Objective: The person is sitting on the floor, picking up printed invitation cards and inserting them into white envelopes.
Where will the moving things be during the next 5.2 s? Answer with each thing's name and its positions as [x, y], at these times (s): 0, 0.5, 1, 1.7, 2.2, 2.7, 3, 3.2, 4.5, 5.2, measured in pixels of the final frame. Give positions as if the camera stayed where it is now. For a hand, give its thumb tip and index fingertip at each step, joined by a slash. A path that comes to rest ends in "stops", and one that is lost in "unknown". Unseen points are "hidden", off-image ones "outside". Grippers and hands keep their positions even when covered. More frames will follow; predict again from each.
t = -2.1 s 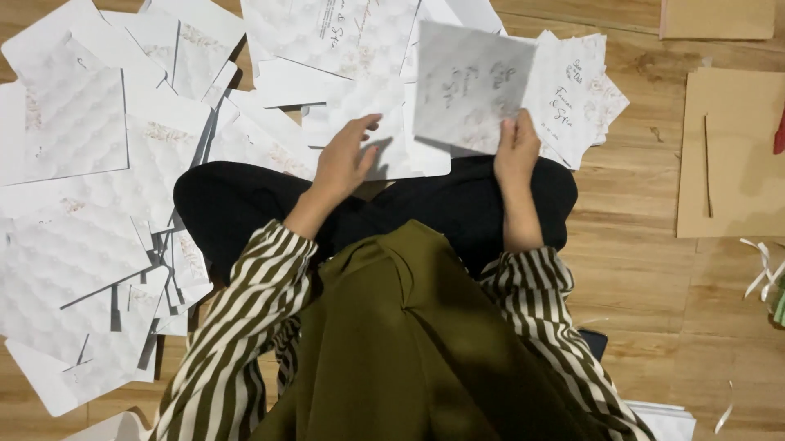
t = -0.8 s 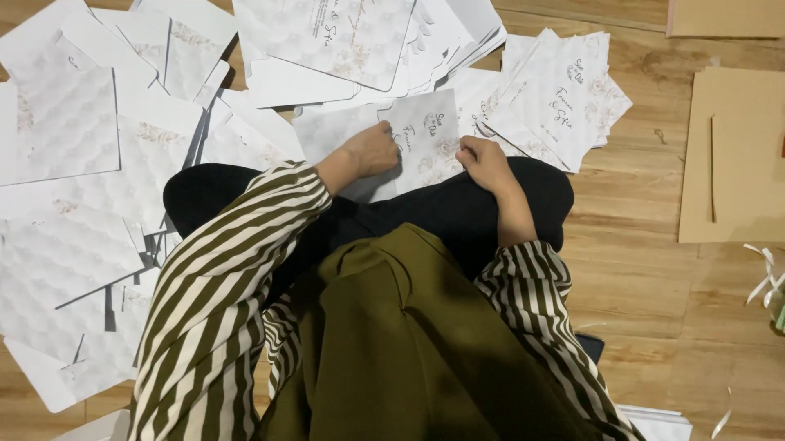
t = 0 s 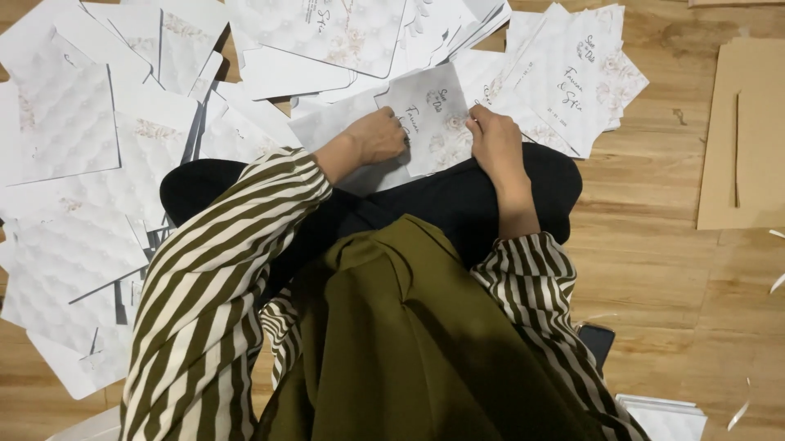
white Save the Date card: [426, 123] [420, 123] [422, 130] [426, 127] [434, 121] [432, 127] [434, 122] [434, 125] [435, 130] [445, 134]
white textured envelope: [343, 132] [346, 124] [353, 129] [356, 127] [363, 114] [367, 123] [366, 121] [369, 123] [370, 130] [401, 115]
left hand: [385, 141]/[385, 144] [394, 129]/[393, 133] [396, 138]/[394, 143] [388, 130]/[387, 134] [404, 129]/[404, 123] [408, 129]/[405, 131] [408, 127]/[405, 130] [407, 129]/[404, 131] [417, 130]/[415, 131] [429, 106]/[439, 71]
right hand: [470, 122]/[471, 119] [446, 137]/[447, 135] [447, 139]/[446, 137] [456, 131]/[459, 122] [450, 130]/[451, 138] [451, 136]/[450, 133] [449, 137]/[447, 135] [453, 133]/[454, 132] [447, 141]/[447, 140] [454, 130]/[449, 131]

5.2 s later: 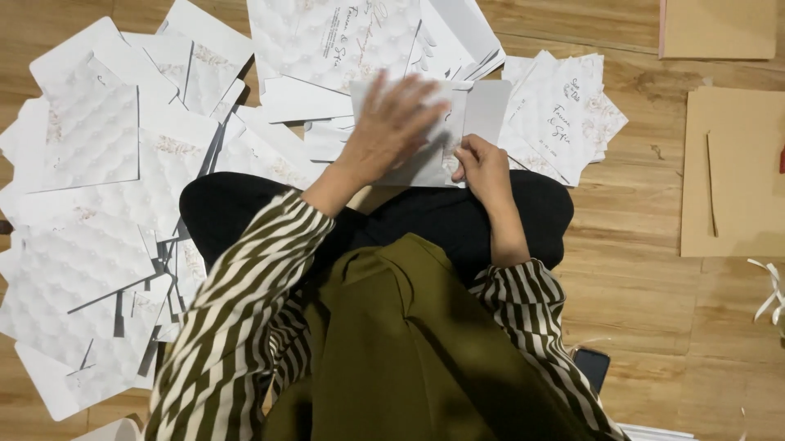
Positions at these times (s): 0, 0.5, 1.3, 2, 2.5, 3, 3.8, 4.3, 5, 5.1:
white Save the Date card: [449, 157] [432, 138] hidden hidden hidden hidden hidden hidden hidden hidden
white textured envelope: [417, 135] [389, 116] [130, 190] stops
white Save the Date card: [554, 116] [554, 116] [554, 116] [554, 116] [554, 116] [579, 108] [523, 104] [475, 103] [441, 145] [444, 145]
white textured envelope: [341, 37] [341, 37] [341, 37] [349, 42] [353, 16] [360, 136] [369, 134] [363, 139] [352, 156] [351, 156]
left hand: [435, 131]/[447, 100] [360, 147]/[357, 132] [275, 110]/[245, 56] [337, 92]/[357, 63] [320, 49]/[325, 50] [343, 83]/[350, 83] [443, 161]/[415, 106] [350, 166]/[389, 137] [385, 176]/[387, 182] [384, 177]/[387, 183]
right hand: [458, 153]/[453, 154] [444, 137]/[449, 140] [517, 134]/[517, 131] [554, 123]/[555, 117] outside [569, 140]/[630, 95] [580, 116]/[596, 98] [492, 136]/[503, 120] [481, 154]/[485, 150] [486, 151]/[488, 147]

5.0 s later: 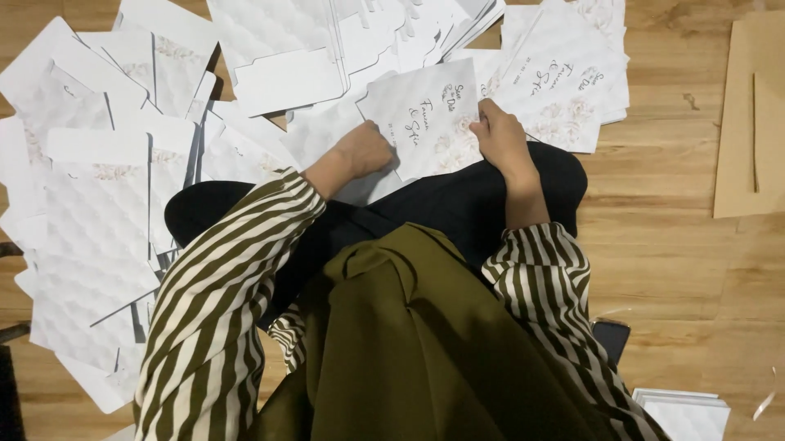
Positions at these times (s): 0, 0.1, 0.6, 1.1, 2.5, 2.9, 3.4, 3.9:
white Save the Date card: [427, 120] [429, 120] [409, 130] hidden hidden hidden hidden hidden
white textured envelope: [337, 141] [337, 141] [339, 139] [375, 123] [64, 242] stops
white Save the Date card: [559, 83] [559, 83] [559, 83] [559, 83] [559, 83] [559, 83] [533, 71] [567, 52]
white textured envelope: [276, 39] [276, 39] [276, 39] [276, 39] [276, 39] [277, 18] [283, 24] [312, 96]
left hand: [373, 158]/[377, 164] [373, 160]/[377, 165] [378, 157]/[378, 160] [403, 146]/[415, 135] [151, 144]/[83, 129] [272, 62]/[229, 31] [262, 51]/[234, 46] [354, 146]/[376, 160]
right hand: [473, 125]/[478, 119] [478, 121]/[481, 116] [446, 134]/[445, 133] [426, 132]/[418, 130] [539, 92]/[570, 65] [538, 92]/[583, 28] [529, 89]/[550, 10] [649, 24]/[659, 4]

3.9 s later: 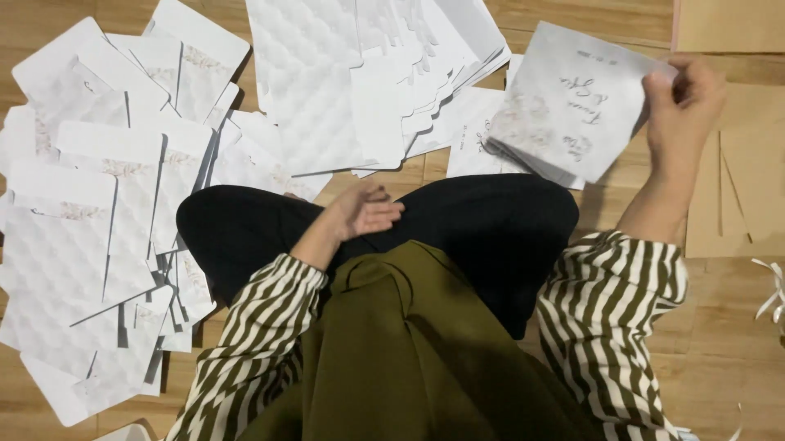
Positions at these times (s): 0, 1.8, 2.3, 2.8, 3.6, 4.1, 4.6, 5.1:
white Save the Date card: [574, 103] [403, 160] [412, 155] [460, 103] [424, 129] [427, 134] [410, 146] [416, 146]
white textured envelope: [329, 116] [329, 116] [329, 116] [329, 116] [309, 126] [323, 150] [332, 154] [348, 149]
right hand: [647, 84]/[656, 68] [440, 166]/[442, 157] [446, 162]/[448, 150] [488, 128]/[491, 117] [463, 138]/[463, 135] [472, 133]/[470, 130] [450, 144]/[449, 143] [451, 144]/[450, 140]

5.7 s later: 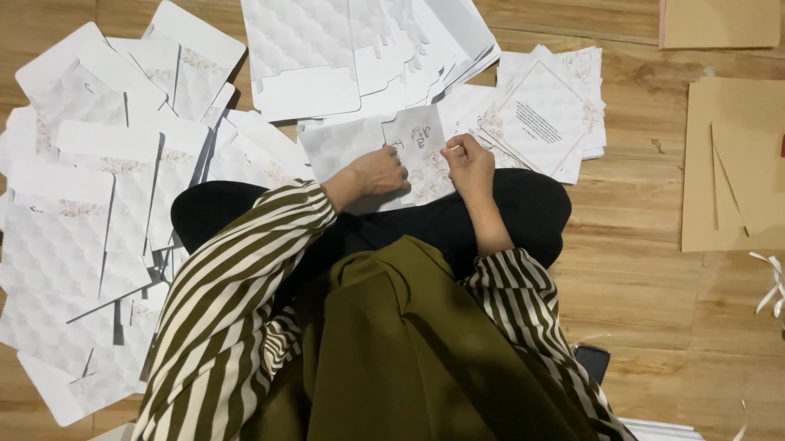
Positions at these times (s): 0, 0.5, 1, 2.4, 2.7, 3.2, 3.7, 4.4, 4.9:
white textured envelope: [350, 157] [352, 156] [351, 152] [389, 145] [393, 142] [394, 146] [132, 86] [113, 238] [113, 238]
white textured envelope: [300, 47] [300, 47] [300, 47] [300, 47] [300, 47] [300, 47] [300, 47] [300, 47] [319, 42]
left hand: [389, 179]/[395, 183] [385, 182]/[391, 188] [390, 177]/[393, 182] [417, 156]/[449, 147] [351, 154]/[291, 122] [361, 158]/[350, 137] [109, 118]/[51, 129] [252, 90]/[226, 62] [305, 80]/[271, 81]
right hand: [444, 152]/[449, 148] [443, 158]/[446, 153] [451, 152]/[456, 151] [443, 152]/[437, 148] [437, 147]/[438, 146] [434, 152]/[436, 149] [436, 156]/[434, 151] [499, 132]/[498, 128] [530, 149]/[573, 116]

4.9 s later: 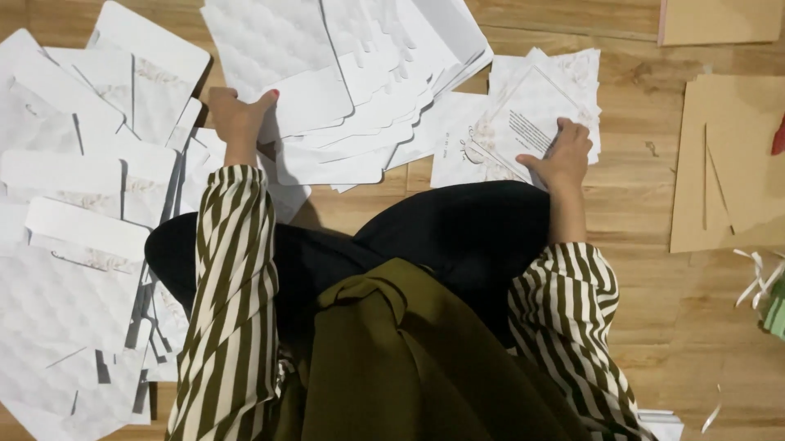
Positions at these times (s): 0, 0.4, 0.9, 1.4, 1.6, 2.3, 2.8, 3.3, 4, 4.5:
white Save the Date card: [532, 129] [539, 128] [562, 125] [374, 146] [374, 165] [524, 135] [521, 132] [529, 123] [381, 147] [436, 115]
white textured envelope: [280, 59] [299, 74] [287, 164] [287, 164] [287, 164] [287, 164] [333, 140] [304, 144] [283, 145] [296, 157]
left hand: [270, 90]/[233, 93] [260, 107]/[261, 121] [430, 211]/[398, 156] [347, 185]/[346, 170] [351, 206]/[351, 196] [364, 218]/[373, 208] [298, 167]/[344, 152] [300, 180]/[341, 157] [323, 169]/[323, 164] [376, 161]/[363, 131]
right hand: [517, 159]/[561, 123] [540, 152]/[591, 107] [588, 113]/[577, 115] [435, 171]/[490, 138] [419, 193]/[421, 183] [525, 171]/[579, 137] [538, 161]/[574, 133] [565, 141]/[575, 140] [430, 170]/[427, 162] [471, 158]/[468, 148]

